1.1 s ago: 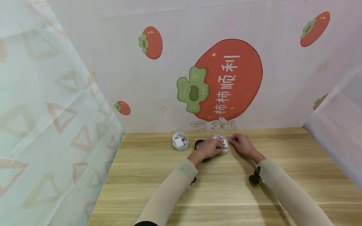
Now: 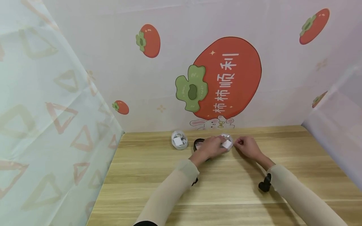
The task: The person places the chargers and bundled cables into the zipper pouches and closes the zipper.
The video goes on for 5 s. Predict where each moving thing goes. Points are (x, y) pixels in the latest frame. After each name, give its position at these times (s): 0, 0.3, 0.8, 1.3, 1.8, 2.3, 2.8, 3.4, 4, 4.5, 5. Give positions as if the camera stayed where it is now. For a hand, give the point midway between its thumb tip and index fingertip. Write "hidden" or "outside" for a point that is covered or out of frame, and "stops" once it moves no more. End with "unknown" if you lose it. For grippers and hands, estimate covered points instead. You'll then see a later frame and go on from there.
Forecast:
right hand: (236, 145) (236, 149) (235, 152) (237, 148) (236, 143) (239, 145) (236, 151) (230, 155) (232, 153) (234, 147) (232, 145)

